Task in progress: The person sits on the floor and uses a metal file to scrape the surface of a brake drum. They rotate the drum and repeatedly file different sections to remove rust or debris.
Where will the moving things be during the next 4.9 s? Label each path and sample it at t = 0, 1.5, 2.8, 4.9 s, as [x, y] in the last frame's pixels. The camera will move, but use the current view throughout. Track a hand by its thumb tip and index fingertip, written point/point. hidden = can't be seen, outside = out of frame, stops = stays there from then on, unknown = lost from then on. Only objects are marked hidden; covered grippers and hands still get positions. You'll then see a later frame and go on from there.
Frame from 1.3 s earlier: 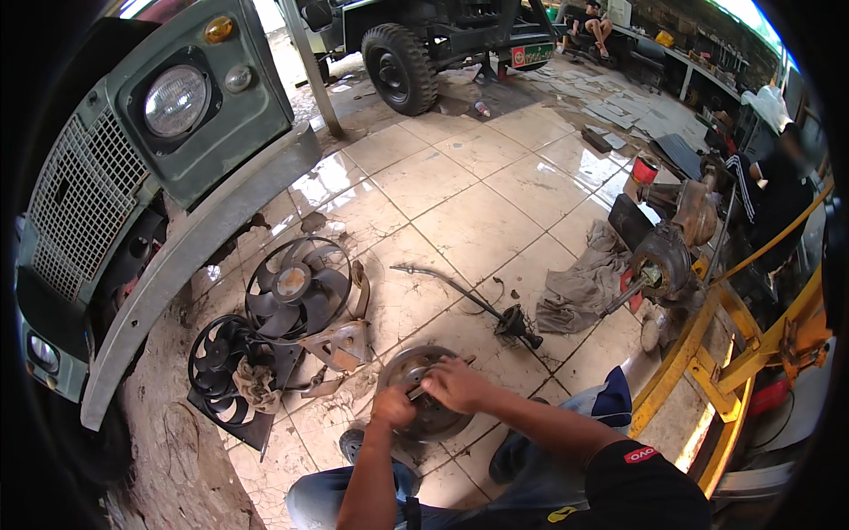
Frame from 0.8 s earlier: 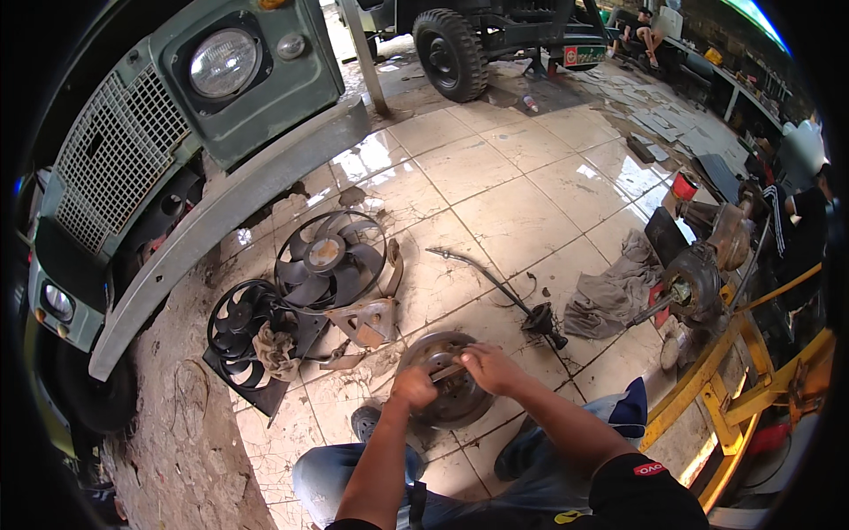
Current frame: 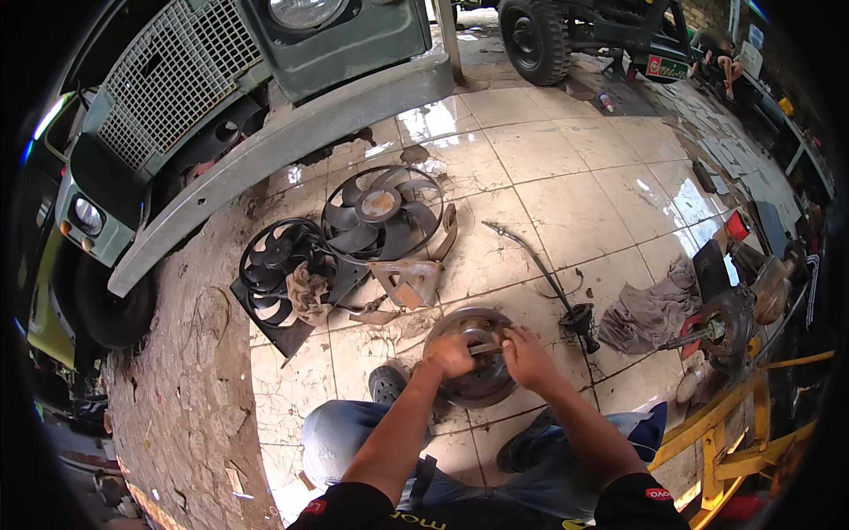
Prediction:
flat metal bar (file): [488, 347] [466, 354] [464, 345] [485, 359]
piece of brown sandpaper: [501, 339] [484, 344] [486, 341] [514, 348]
right hand: [503, 343]/[501, 334] [504, 343]/[501, 333] [485, 355]/[505, 325] [509, 343]/[516, 344]

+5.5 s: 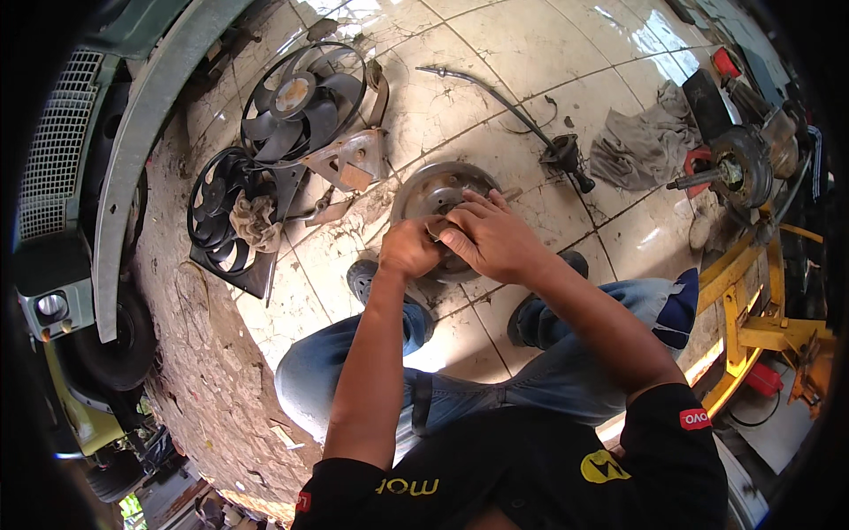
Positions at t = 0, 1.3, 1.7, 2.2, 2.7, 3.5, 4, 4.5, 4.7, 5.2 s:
flat metal bar (file): [446, 229] [457, 222] [434, 226] [442, 222] [455, 218] [453, 221] [437, 225] [461, 212] [445, 218] [454, 216]
piece of brown sandpaper: [443, 228] [479, 205] [453, 215] [456, 213] [477, 207] [477, 206] [456, 219] [499, 197] [463, 208] [479, 198]
right hand: [456, 221]/[467, 215] [480, 208]/[486, 194] [477, 220]/[464, 193] [455, 246]/[456, 199] [461, 243]/[469, 199] [467, 255]/[468, 202] [467, 257]/[463, 200] [483, 241]/[488, 186] [473, 247]/[473, 187] [476, 247]/[478, 186]

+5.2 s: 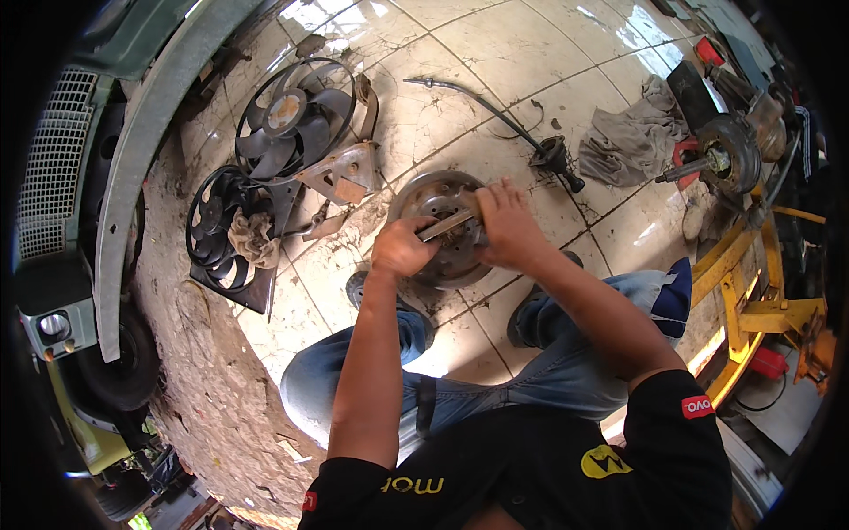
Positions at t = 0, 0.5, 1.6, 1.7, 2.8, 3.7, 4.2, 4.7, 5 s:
flat metal bar (file): [448, 223] [459, 216] [434, 235] [452, 226] [433, 230] [449, 224] [460, 215] [451, 222] [454, 219]
piece of brown sandpaper: [472, 204] [432, 235] [454, 217] [481, 206] [448, 216] [462, 209] [436, 225] [470, 209] [475, 205]
right hand: [471, 251]/[470, 192] [458, 262]/[448, 204] [482, 244]/[476, 189] [493, 237]/[489, 186] [458, 261]/[455, 208] [455, 232]/[461, 206] [446, 247]/[450, 210] [458, 220]/[465, 200] [470, 210]/[469, 197]

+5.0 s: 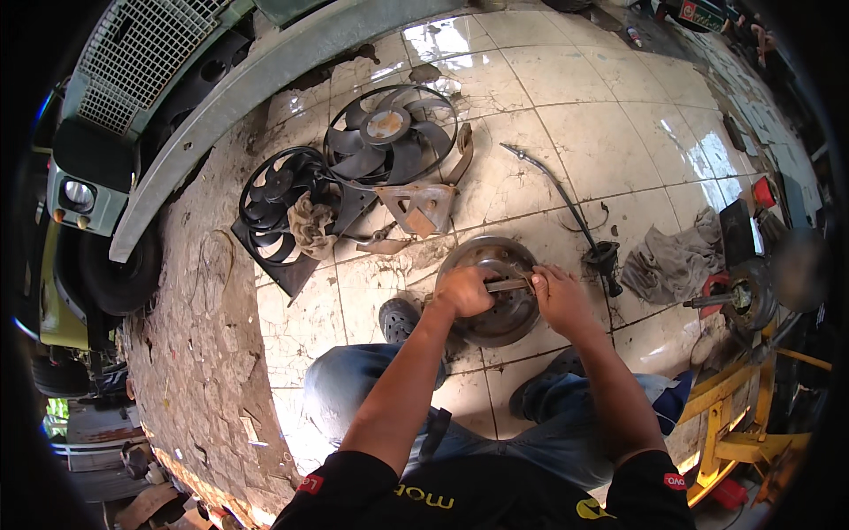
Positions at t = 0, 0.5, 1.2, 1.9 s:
flat metal bar (file): [508, 285] [490, 285] [501, 282] [512, 286]
piece of brown sandpaper: [533, 280] [500, 283] [517, 272] [536, 272]

